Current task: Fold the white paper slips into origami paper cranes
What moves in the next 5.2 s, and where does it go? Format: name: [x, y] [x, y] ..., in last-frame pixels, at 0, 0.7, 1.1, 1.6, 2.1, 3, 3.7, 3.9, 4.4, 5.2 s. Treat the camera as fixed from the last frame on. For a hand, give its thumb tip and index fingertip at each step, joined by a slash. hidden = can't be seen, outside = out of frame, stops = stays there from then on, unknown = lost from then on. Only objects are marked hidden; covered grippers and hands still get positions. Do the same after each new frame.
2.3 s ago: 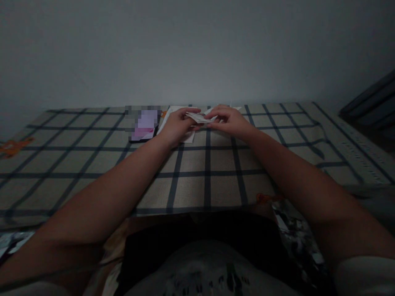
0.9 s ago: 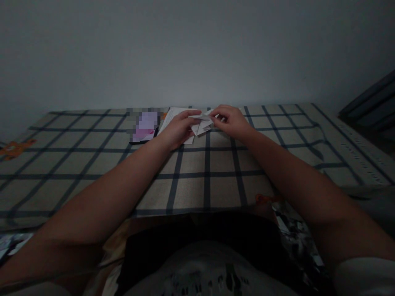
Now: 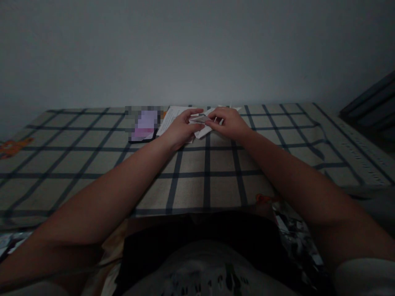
left hand: [207, 127]/[204, 111] [208, 123]/[204, 114] [205, 125]/[206, 111] [209, 125]/[209, 118] [207, 128]/[208, 119] [205, 127]/[209, 118] stops
right hand: [204, 123]/[207, 124] [204, 119]/[209, 122] [207, 119]/[212, 122] [208, 120]/[212, 121] [210, 116]/[212, 117] [205, 121]/[204, 123] [206, 121]/[203, 121] [207, 119]/[205, 121] [205, 126]/[208, 125] [208, 121]/[207, 122]

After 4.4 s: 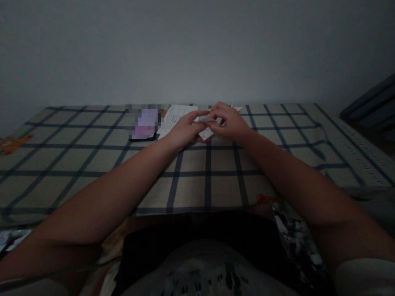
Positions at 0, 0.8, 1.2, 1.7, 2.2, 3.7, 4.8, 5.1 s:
left hand: [211, 126]/[212, 115] [209, 126]/[212, 116] [203, 120]/[207, 109] [206, 125]/[208, 114] [212, 122]/[211, 117] [213, 127]/[214, 116] [213, 131]/[213, 110] [212, 132]/[211, 111]
right hand: [207, 125]/[210, 124] [210, 120]/[209, 121] [210, 115]/[204, 109] [206, 121]/[202, 115] [206, 123]/[201, 117] [206, 124]/[204, 121] stops

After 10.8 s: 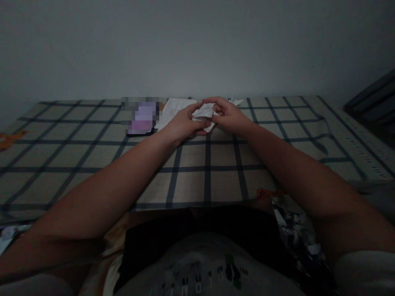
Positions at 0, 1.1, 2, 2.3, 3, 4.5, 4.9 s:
folded white printed paper slip: [206, 114] [206, 114] [208, 114] [207, 118] [206, 124] stops
left hand: [211, 126]/[208, 104] [212, 131]/[209, 102] [198, 95]/[204, 102] [205, 107]/[203, 100] [209, 112]/[206, 115] [206, 109]/[202, 111] [205, 107]/[201, 110]
right hand: [204, 119]/[201, 103] [203, 118]/[201, 103] [207, 110]/[210, 112] [205, 115]/[209, 115] [202, 120]/[209, 119] [200, 119]/[207, 122] [201, 119]/[207, 121]

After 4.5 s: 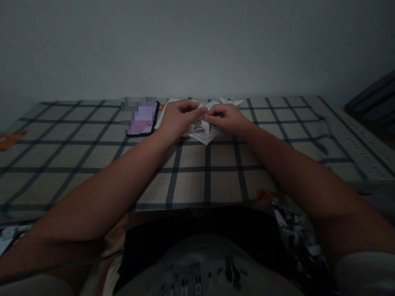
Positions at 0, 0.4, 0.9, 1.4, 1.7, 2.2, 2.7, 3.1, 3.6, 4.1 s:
folded white printed paper slip: [203, 126] [203, 126] [202, 126] [207, 114] [202, 116] [204, 117] [205, 113] [207, 108] [208, 113] [207, 116]
left hand: [206, 110]/[201, 112] [205, 108]/[201, 110] [204, 104]/[201, 107] [207, 112]/[206, 104] [202, 116]/[206, 104] [201, 112]/[205, 108] [202, 109]/[201, 112] [197, 100]/[206, 105] [208, 105]/[207, 114] [210, 110]/[206, 115]
right hand: [200, 119]/[207, 122] [201, 119]/[207, 122] [202, 120]/[206, 122] [205, 104]/[211, 109] [202, 113]/[202, 109] [204, 113]/[202, 112] [204, 107]/[210, 112] [207, 100]/[211, 107] [205, 103]/[212, 109] [204, 107]/[211, 109]

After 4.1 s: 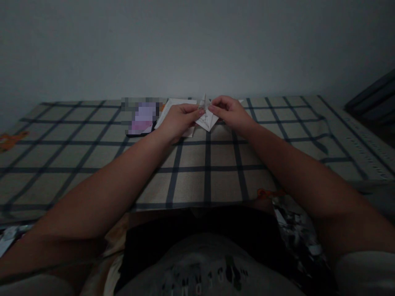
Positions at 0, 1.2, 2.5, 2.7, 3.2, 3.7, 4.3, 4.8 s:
right hand: [203, 107]/[211, 109] [202, 111]/[209, 111] [207, 102]/[209, 110] [207, 104]/[211, 111] [204, 105]/[208, 112] [205, 102]/[208, 110] [207, 99]/[209, 105] [203, 111]/[208, 110]

